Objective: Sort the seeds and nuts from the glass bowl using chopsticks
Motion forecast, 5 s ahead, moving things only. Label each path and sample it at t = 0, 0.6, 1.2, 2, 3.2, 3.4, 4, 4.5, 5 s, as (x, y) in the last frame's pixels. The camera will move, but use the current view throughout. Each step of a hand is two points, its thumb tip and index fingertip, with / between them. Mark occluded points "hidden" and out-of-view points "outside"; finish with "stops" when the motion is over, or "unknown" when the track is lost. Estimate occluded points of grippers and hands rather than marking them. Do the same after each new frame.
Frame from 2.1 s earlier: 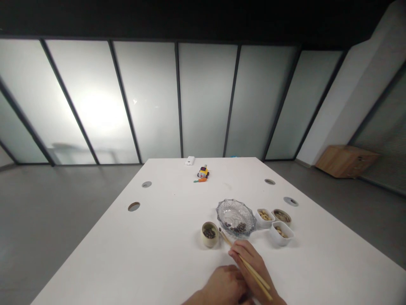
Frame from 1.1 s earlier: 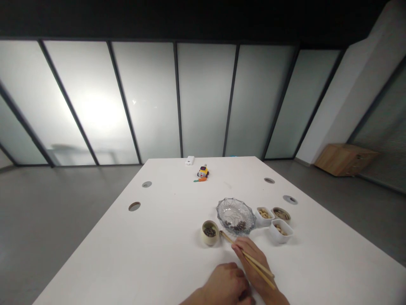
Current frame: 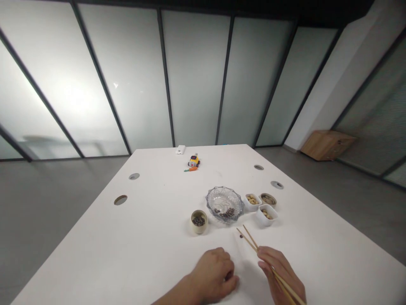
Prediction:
pair of wooden chopsticks: (271, 269) (271, 272) (265, 268) (267, 267) (243, 243) (250, 229) (247, 224) (244, 224) (240, 223)
small dark seed: (241, 236) (241, 232) (237, 229) (235, 228) hidden hidden hidden hidden hidden
right hand: (263, 263)/(258, 260) (264, 272)/(258, 267) (257, 267)/(252, 263) (259, 259)/(254, 256) (230, 229)/(224, 230) (237, 220)/(234, 223) (233, 215)/(233, 219) (231, 215)/(229, 220) (229, 216)/(226, 219)

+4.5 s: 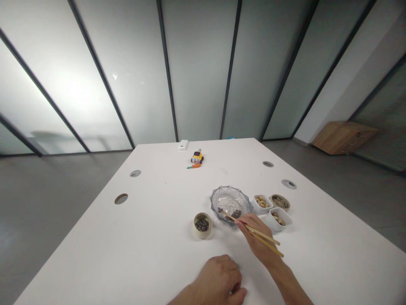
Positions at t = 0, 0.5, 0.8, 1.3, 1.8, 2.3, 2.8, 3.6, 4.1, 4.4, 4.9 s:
pair of wooden chopsticks: (253, 232) (249, 231) (248, 230) (254, 230) (257, 230) (249, 230) (252, 230) (259, 233) (244, 236) (254, 233) (246, 225)
right hand: (238, 221)/(236, 226) (237, 222)/(232, 225) (236, 221)/(232, 224) (240, 219)/(235, 222) (244, 218)/(239, 220) (236, 220)/(232, 223) (239, 219)/(235, 222) (244, 221)/(237, 221) (230, 227)/(225, 233) (238, 221)/(233, 225) (234, 216)/(231, 219)

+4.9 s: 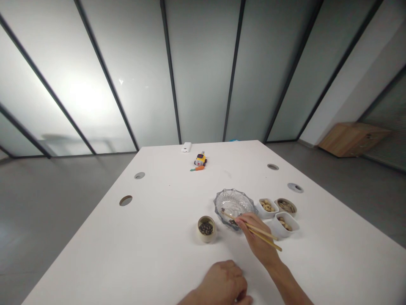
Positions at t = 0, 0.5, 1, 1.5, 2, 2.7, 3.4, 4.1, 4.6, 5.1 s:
pair of wooden chopsticks: (251, 230) (253, 227) (254, 228) (267, 231) (269, 231) (250, 231) (249, 233) (251, 230) (254, 232) (250, 223)
right hand: (239, 220)/(235, 223) (239, 218)/(236, 221) (241, 219)/(237, 222) (256, 218)/(248, 218) (256, 217)/(249, 219) (238, 222)/(235, 222) (237, 223)/(233, 225) (240, 221)/(236, 222) (242, 221)/(237, 221) (238, 217)/(236, 220)

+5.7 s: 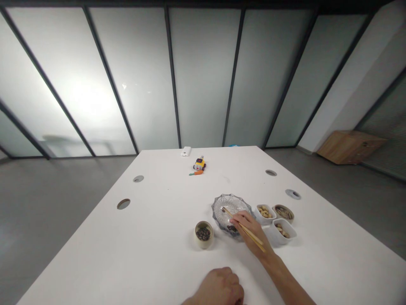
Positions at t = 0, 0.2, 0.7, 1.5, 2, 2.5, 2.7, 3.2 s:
pair of wooden chopsticks: (244, 228) (250, 228) (260, 243) (250, 230) (247, 229) (265, 232) stops
right hand: (233, 220)/(231, 223) (238, 219)/(234, 220) (240, 230)/(236, 235) (238, 222)/(234, 226) (237, 219)/(233, 224) (251, 221)/(248, 230) (247, 222)/(245, 230) (248, 222)/(245, 228)

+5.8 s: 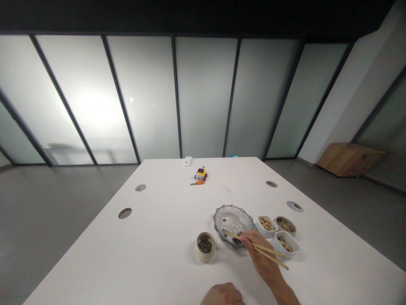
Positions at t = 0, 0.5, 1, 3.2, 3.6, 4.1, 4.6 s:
pair of wooden chopsticks: (256, 247) (265, 246) (267, 251) (260, 248) (261, 247) stops
right hand: (242, 237)/(239, 243) (251, 234)/(244, 238) (250, 240)/(243, 244) (243, 237)/(243, 244) (244, 235)/(243, 244) (246, 235)/(245, 246) (246, 235)/(246, 247)

